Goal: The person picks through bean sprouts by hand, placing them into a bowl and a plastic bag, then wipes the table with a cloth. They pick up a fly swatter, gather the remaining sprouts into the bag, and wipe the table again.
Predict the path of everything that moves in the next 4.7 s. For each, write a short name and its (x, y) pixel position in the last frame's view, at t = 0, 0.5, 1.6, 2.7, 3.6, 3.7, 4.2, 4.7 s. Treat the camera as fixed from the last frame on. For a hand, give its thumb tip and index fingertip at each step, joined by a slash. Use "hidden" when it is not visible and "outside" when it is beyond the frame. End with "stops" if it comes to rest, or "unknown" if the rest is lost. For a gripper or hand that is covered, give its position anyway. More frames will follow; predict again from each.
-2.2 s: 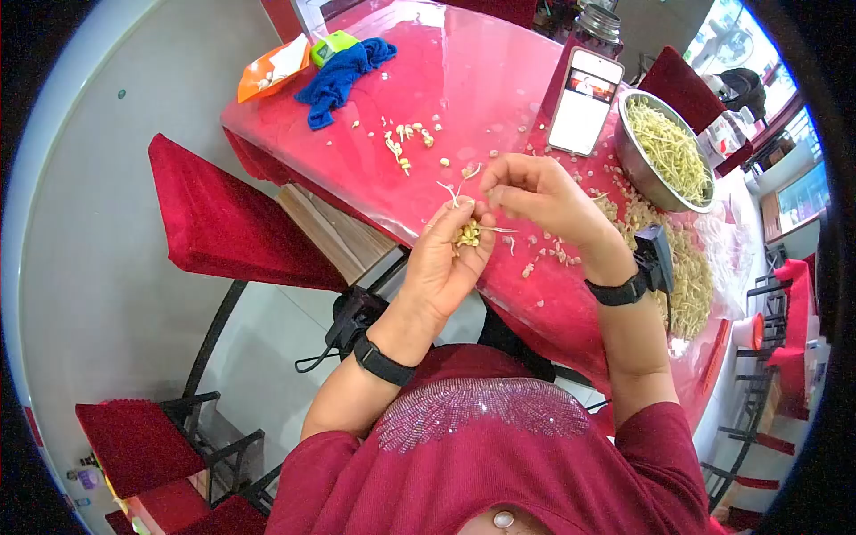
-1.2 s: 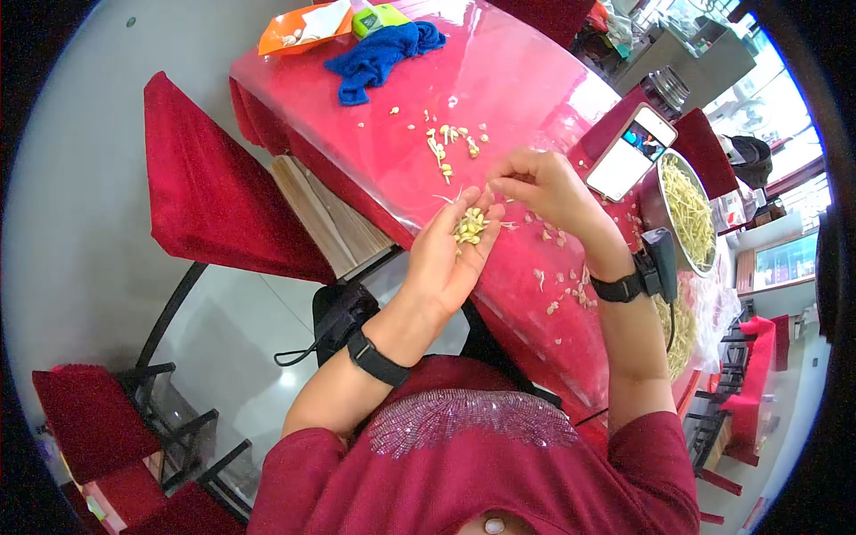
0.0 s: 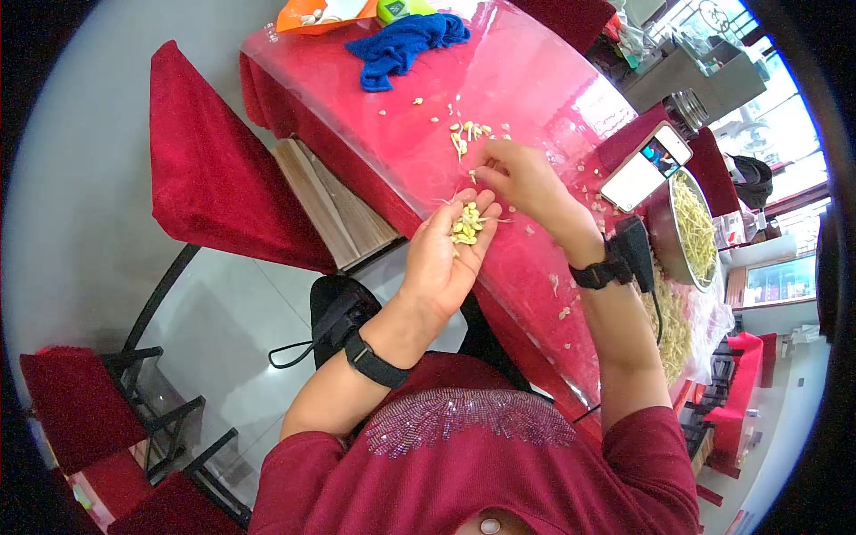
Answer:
right hand: (482, 170)/(485, 163) (517, 167)/(508, 154) (503, 160)/(498, 155) (492, 199)/(497, 192) (511, 181)/(511, 174) (523, 177)/(521, 172) (516, 196)/(519, 187) (507, 195)/(500, 191)

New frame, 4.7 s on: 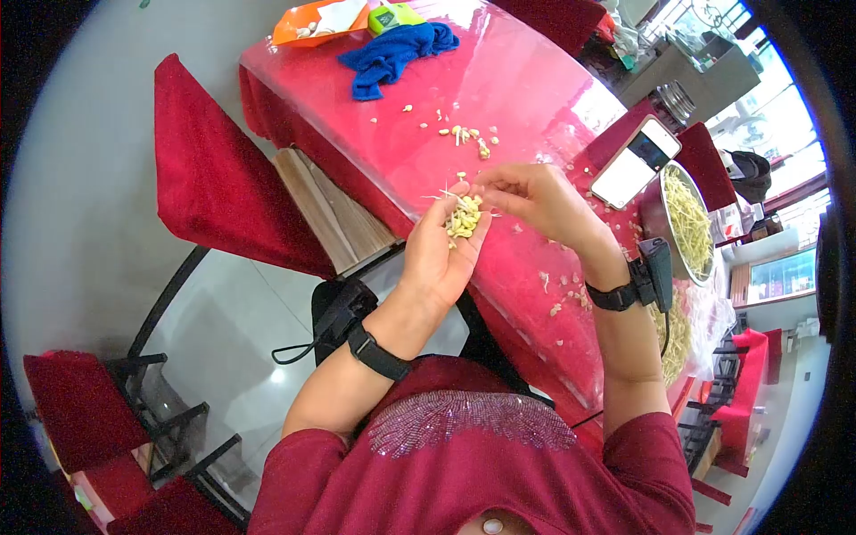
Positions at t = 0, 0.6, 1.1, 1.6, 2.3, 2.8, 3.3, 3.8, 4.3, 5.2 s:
right hand: (491, 193)/(485, 190) (475, 177)/(467, 168) (498, 169)/(501, 162) (512, 149)/(517, 148) (494, 184)/(490, 181) (507, 150)/(501, 139) (499, 161)/(503, 154) (501, 165)/(501, 158) (500, 162)/(500, 151) (516, 169)/(516, 161)

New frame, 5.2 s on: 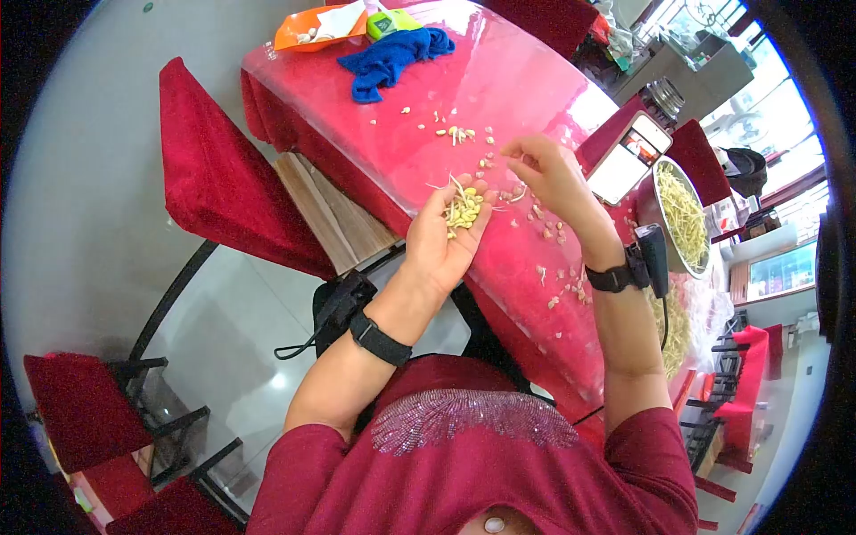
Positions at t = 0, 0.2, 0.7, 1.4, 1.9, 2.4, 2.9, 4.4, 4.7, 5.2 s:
right hand: (511, 165)/(510, 158) (502, 160)/(496, 150) (494, 163)/(495, 157) (482, 180)/(476, 176) (514, 148)/(512, 141) (495, 142)/(497, 138) (483, 129)/(485, 125) (530, 175)/(531, 172) (508, 145)/(500, 137) (468, 143)/(470, 137)

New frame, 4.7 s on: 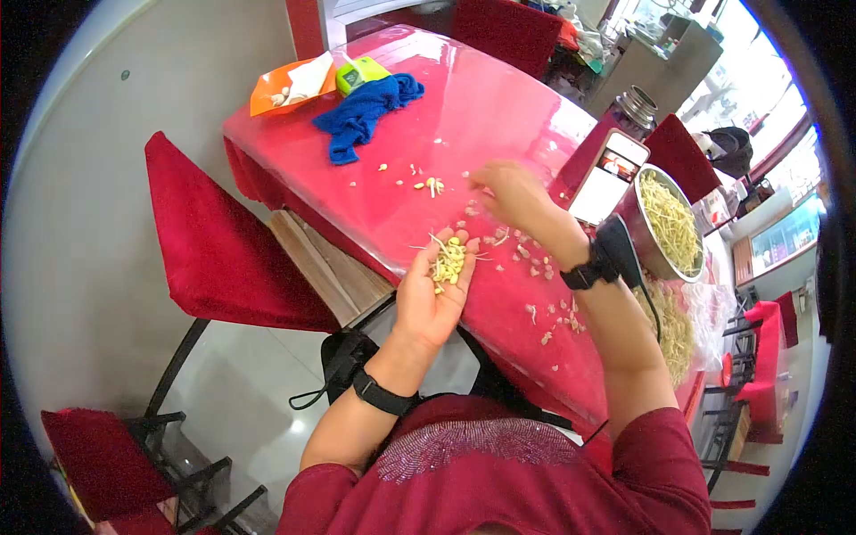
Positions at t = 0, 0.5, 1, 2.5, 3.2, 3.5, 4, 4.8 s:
handful of bean sprouts: (447, 262) (447, 261) (433, 252) (427, 236) (400, 248) (406, 235) (391, 258) (450, 263)
left hand: (433, 242)/(447, 233) (433, 242)/(447, 232) (416, 234)/(428, 222) (411, 218)/(422, 208) (383, 230)/(395, 220) (386, 218)/(398, 206) (375, 241)/(386, 229) (441, 237)/(451, 228)
right hand: (483, 192)/(475, 184) (446, 193)/(447, 186) (453, 193)/(454, 186) (438, 200)/(445, 202) (419, 186)/(421, 177) (414, 209)/(412, 204) (385, 163)/(385, 159) (455, 230)/(454, 233)

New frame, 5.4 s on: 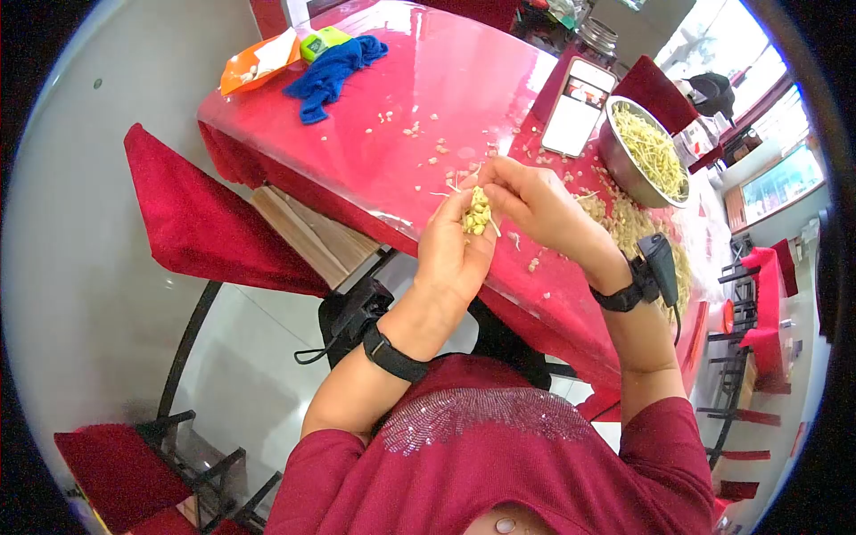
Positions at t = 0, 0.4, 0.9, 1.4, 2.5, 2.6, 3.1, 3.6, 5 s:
handful of bean sprouts: (476, 213) (531, 220) (676, 132) (661, 152) hidden hidden hidden hidden hidden
blue cloth: (330, 74) (330, 74) (330, 74) (330, 74) (330, 74) (330, 74) (330, 74) (330, 74) (455, 88)
left hand: (469, 187)/(478, 179) (528, 193)/(537, 190) (685, 108)/(682, 109) (660, 159)/(663, 147) (666, 105)/(672, 123) (675, 134)/(674, 158) (376, 98)/(372, 102) (548, 128)/(542, 124) (446, 65)/(444, 61)
right hand: (490, 188)/(489, 184) (554, 197)/(555, 190) (696, 271)/(723, 267) (726, 277)/(749, 270) (726, 261)/(746, 257) (740, 259)/(757, 258) (725, 247)/(744, 243) (731, 243)/(748, 238) (695, 236)/(704, 235)

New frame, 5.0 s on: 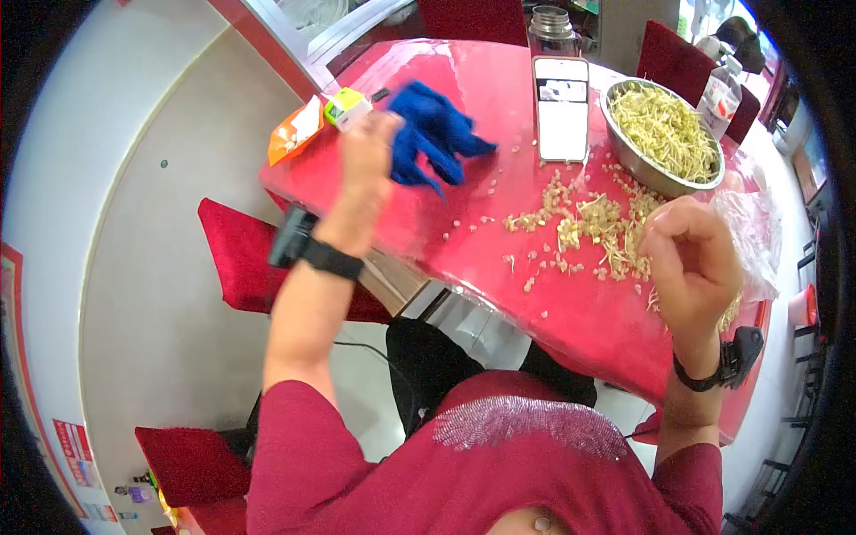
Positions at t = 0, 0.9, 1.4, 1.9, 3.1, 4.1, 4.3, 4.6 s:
blue cloth: (427, 132) (443, 212) (378, 159) (417, 156) stops
smartphone: (562, 110) (562, 110) (562, 110) (562, 110) (561, 111) (349, 131) (351, 135) (340, 136)
left hand: (398, 121)/(396, 118) (474, 243)/(457, 231) (331, 142)/(314, 133) (428, 176)/(415, 151) (422, 175)/(405, 149) (418, 175)/(399, 151) (421, 175)/(403, 155) (422, 172)/(408, 149)
right hand: (649, 232)/(657, 230) (628, 258)/(630, 245) (650, 249)/(658, 244) (622, 124)/(622, 112) (579, 66)/(577, 68) (347, 90)/(351, 97) (352, 95)/(353, 99) (354, 107)/(356, 109)

